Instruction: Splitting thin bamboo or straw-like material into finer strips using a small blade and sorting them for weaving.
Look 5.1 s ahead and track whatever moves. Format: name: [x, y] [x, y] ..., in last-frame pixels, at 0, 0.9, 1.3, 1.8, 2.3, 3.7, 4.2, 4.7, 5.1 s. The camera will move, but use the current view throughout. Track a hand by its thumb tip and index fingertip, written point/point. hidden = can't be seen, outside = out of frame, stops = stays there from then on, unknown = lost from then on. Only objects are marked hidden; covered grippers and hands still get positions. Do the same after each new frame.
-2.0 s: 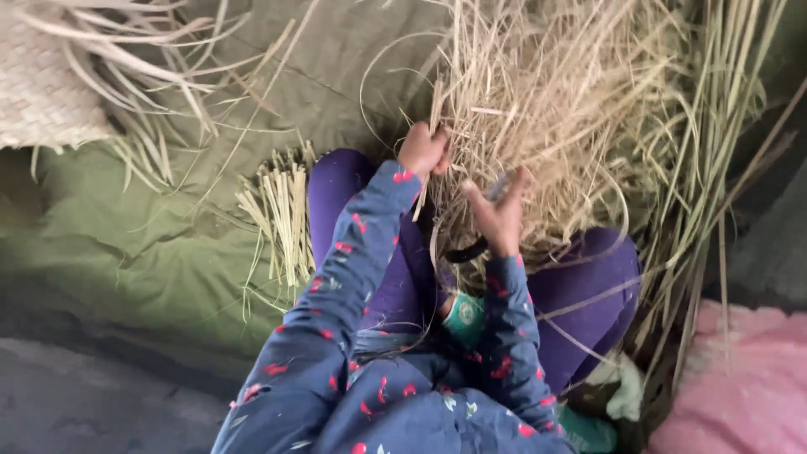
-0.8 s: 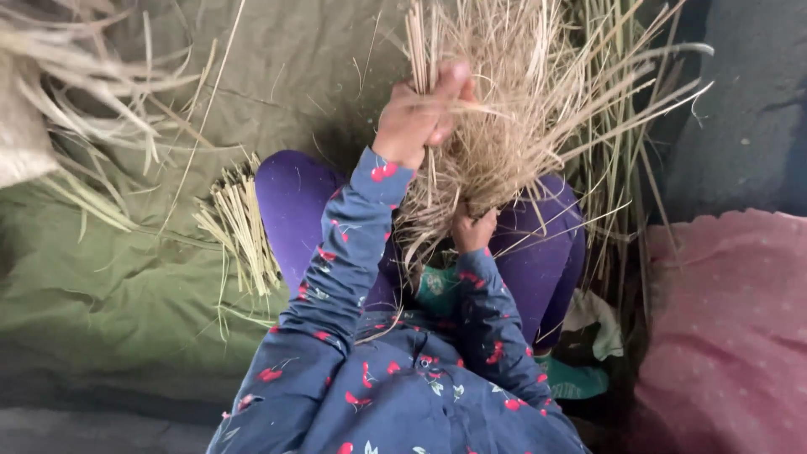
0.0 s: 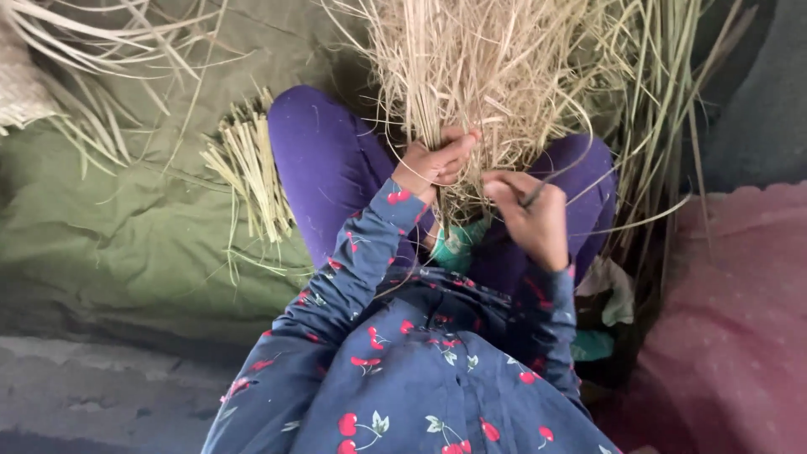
small curved knife with black handle: [522, 209] [500, 230] [489, 240] [489, 239] [525, 189] [547, 241] [549, 139] [504, 133] [543, 134]
bunch of long straw strips: [426, 107] [428, 166] [448, 136] [449, 128] [471, 133] [446, 92] [507, 111] [503, 162] [509, 209]
left hand: [472, 142]/[475, 135] [456, 170]/[465, 164] [459, 96]/[480, 91] [460, 101]/[489, 97] [470, 153]/[476, 169] [430, 86]/[442, 66] [487, 170]/[488, 143] [489, 208]/[496, 205] [461, 223]/[488, 209]
right hand: [487, 186]/[484, 179] [473, 197]/[483, 159] [473, 220]/[471, 188] [470, 225]/[475, 195] [528, 163]/[514, 152] [570, 201]/[535, 241] [545, 69]/[533, 44] [503, 78]/[510, 65] [539, 70]/[550, 59]

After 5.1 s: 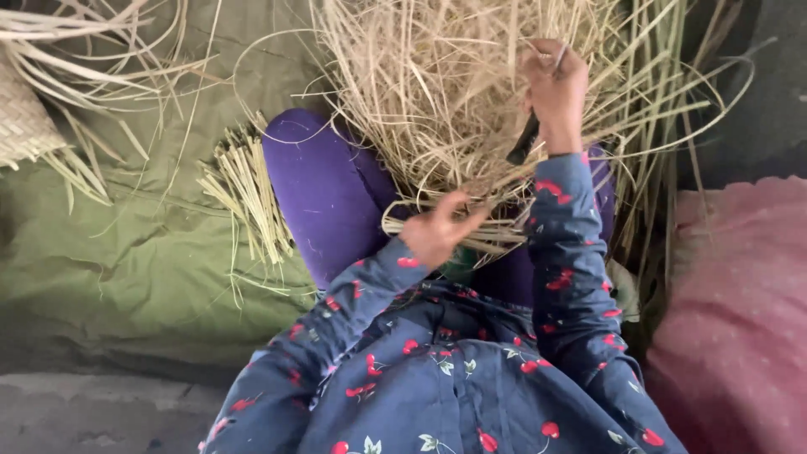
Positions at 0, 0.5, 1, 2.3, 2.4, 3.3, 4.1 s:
small curved knife with black handle: [532, 122] [543, 180] [608, 164] [535, 150] [530, 151] [477, 232] [511, 177]
bunch of long straw strips: [504, 202] [456, 113] [473, 136] [444, 99] [455, 120] [436, 108] [443, 114]
left hand: [457, 220]/[482, 203] [382, 114]/[387, 88] [386, 130]/[395, 126] [391, 124]/[395, 104] [407, 149]/[405, 149] [462, 117]/[478, 123] [455, 143]/[462, 156]
right hand: [522, 58]/[532, 45] [557, 121]/[557, 118] [630, 117]/[656, 112] [546, 96]/[546, 84] [545, 91]/[542, 80] [451, 205]/[455, 193] [507, 134]/[499, 160]

